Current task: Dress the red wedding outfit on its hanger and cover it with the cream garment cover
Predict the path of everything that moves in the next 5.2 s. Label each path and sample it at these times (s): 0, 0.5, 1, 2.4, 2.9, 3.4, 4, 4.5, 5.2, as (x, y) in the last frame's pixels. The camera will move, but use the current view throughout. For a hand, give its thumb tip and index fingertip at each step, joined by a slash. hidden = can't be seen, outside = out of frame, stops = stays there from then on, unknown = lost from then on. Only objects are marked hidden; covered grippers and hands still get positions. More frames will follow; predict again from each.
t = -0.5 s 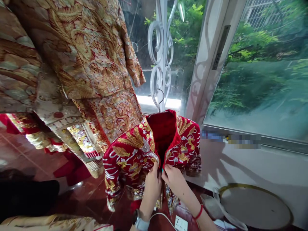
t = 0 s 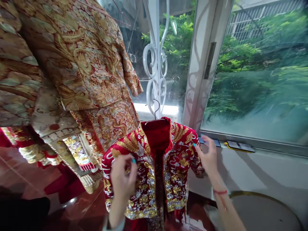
red embroidered wedding jacket: (154, 168) (159, 165) (155, 167) (159, 165) (159, 164) (160, 163) (159, 165) (158, 162) (158, 161)
left hand: (132, 159)/(133, 156) (122, 136)/(120, 142) (125, 180)/(111, 178) (150, 222)/(147, 220) (164, 226)/(162, 222) (167, 222)/(166, 223) (171, 225)/(167, 225) (167, 214)/(166, 216) (170, 216)/(170, 210)
right hand: (191, 146)/(195, 137) (197, 127)/(192, 124) (198, 153)/(201, 146) (178, 223)/(176, 224) outside/(171, 227) outside/(171, 224) (174, 226)/(172, 214) (173, 225)/(170, 217) (174, 221)/(172, 211)

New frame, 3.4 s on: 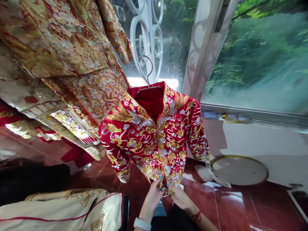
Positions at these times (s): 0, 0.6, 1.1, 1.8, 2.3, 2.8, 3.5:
left hand: (163, 179)/(161, 180) (166, 181)/(163, 181) (162, 173)/(162, 175) (165, 174)/(166, 171) (166, 175)/(165, 174) (165, 176)/(163, 175) (165, 179)/(163, 177)
right hand: (168, 185)/(166, 180) (168, 181)/(167, 173) (167, 181)/(165, 175) (168, 178)/(167, 172) stops

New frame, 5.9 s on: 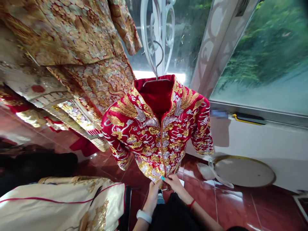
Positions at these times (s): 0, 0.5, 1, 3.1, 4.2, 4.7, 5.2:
right hand: (162, 178)/(165, 184) (165, 184)/(168, 188) (163, 176)/(166, 182) (202, 100)/(198, 97) (190, 140)/(188, 144) unknown

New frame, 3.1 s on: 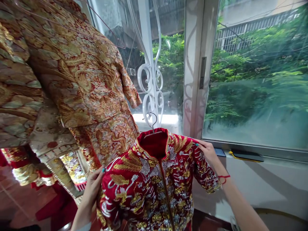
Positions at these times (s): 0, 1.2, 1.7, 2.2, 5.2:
left hand: (106, 173)/(107, 176) (131, 226)/outside unknown
right hand: (196, 144)/(192, 141) (197, 189)/(196, 196) unknown

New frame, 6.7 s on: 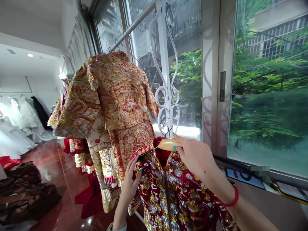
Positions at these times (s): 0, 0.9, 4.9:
left hand: (139, 169)/(138, 156) (133, 173)/(134, 162) unknown
right hand: (179, 147)/(173, 135) (198, 166)/(186, 153) outside

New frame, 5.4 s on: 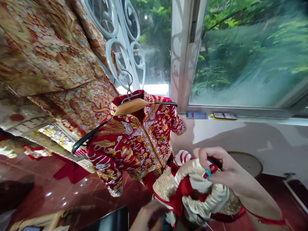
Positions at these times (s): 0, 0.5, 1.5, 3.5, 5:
cream garment cover with red trim: (195, 192) (202, 201) (195, 205) (139, 188) (152, 159)
left hand: (172, 208)/(174, 204) (178, 191)/(178, 179) (157, 203)/(164, 189) unknown
right hand: (207, 179)/(209, 174) (217, 191)/(215, 183) (203, 206)/(222, 205) (171, 162)/(165, 153) (169, 118)/(167, 112)

